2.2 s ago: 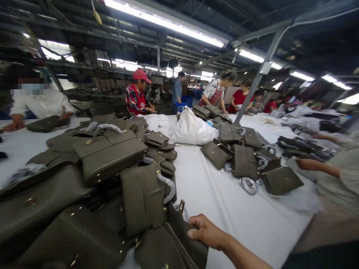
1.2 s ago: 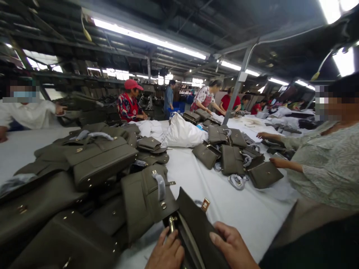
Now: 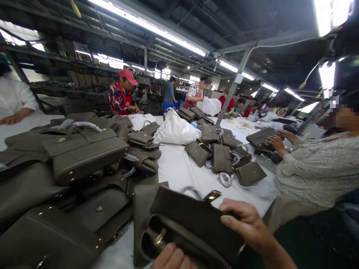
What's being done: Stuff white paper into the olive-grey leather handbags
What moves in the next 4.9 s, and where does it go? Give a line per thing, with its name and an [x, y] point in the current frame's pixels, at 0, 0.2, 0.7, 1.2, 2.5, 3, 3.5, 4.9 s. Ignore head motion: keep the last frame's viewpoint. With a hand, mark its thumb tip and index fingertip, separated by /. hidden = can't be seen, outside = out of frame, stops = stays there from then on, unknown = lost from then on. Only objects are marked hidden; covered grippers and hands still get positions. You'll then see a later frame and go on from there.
olive-grey leather handbag: [191, 232] [128, 251] outside outside hidden hidden outside outside
white paper sheet: hidden hidden hidden hidden hidden hidden outside [107, 257]
right hand: [219, 220]/[218, 223] [155, 233]/[153, 232] [112, 246]/[110, 244] outside unknown

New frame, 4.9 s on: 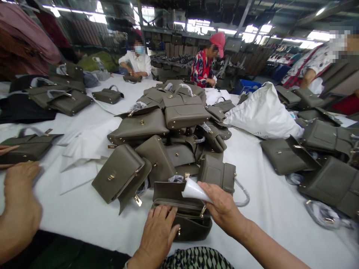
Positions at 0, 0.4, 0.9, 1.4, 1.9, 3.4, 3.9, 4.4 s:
olive-grey leather handbag: [184, 213] [180, 216] [183, 220] [181, 218] [181, 218] [182, 225] [182, 225] [183, 229]
white paper sheet: [195, 191] [184, 208] [180, 223] [179, 223] [178, 223] hidden [177, 236] [176, 244]
left hand: [173, 223]/[176, 208] [172, 228]/[176, 220] [164, 244]/[174, 238] [164, 244]/[173, 237] [163, 243]/[173, 237] [163, 216]/[165, 221] [147, 215]/[145, 201] [153, 211]/[155, 202]
right hand: [208, 198]/[199, 183] [195, 216]/[185, 200] [196, 232]/[180, 220] [178, 229]/[178, 226] [179, 227]/[187, 223] unknown

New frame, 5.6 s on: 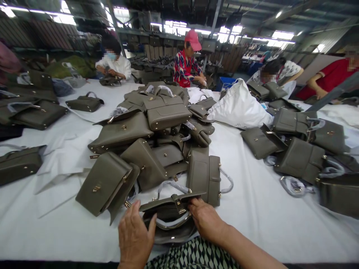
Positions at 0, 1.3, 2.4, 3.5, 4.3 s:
olive-grey leather handbag: [170, 218] [173, 212] [172, 211] [171, 211] [175, 213]
left hand: [153, 214]/[142, 201] [185, 221]/[190, 219] [188, 214]/[187, 211] [189, 220]/[188, 217] [171, 217]/[171, 221]
right hand: [195, 215]/[188, 214] [201, 220]/[193, 212] [199, 220]/[190, 216] [201, 222]/[191, 219] [201, 220]/[193, 219]

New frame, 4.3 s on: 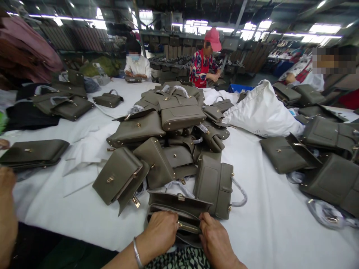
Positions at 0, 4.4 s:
olive-grey leather handbag: [179, 218] [325, 214]
left hand: [175, 222]/[175, 226] [178, 206]/[177, 203]
right hand: [207, 232]/[198, 229] [226, 184]/[218, 188]

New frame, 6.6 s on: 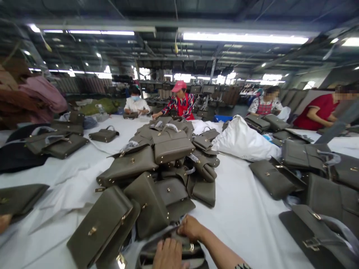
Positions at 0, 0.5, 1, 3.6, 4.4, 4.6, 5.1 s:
olive-grey leather handbag: [171, 253] [171, 231] [166, 242] [153, 259] outside outside outside
white paper sheet: [48, 239] hidden hidden [123, 257] [189, 237] [188, 230] [174, 262]
right hand: [176, 230]/[182, 233] [189, 235]/[188, 224] [195, 250]/[191, 230] [164, 234]/[159, 236] [197, 242]/[195, 231] [196, 237]/[195, 226] outside/[177, 262]

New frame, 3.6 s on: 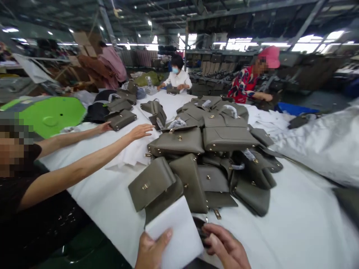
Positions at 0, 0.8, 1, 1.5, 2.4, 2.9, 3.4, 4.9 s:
olive-grey leather handbag: [202, 250] outside outside outside [202, 262] outside outside outside
white paper sheet: [175, 233] [260, 262] [261, 254] outside [215, 259] [207, 253] [211, 241] [198, 238]
left hand: [170, 229]/[171, 221] [197, 262]/[206, 247] [190, 251]/[200, 246] [189, 243]/[201, 245] [196, 253]/[195, 252] [192, 251]/[196, 254] [188, 243]/[198, 232] [181, 235]/[195, 228]
right hand: [217, 234]/[205, 227] [260, 268]/[257, 252] [263, 264]/[264, 250] outside [211, 240]/[202, 240] [220, 259]/[209, 242] [201, 247]/[206, 247] outside/[191, 239]

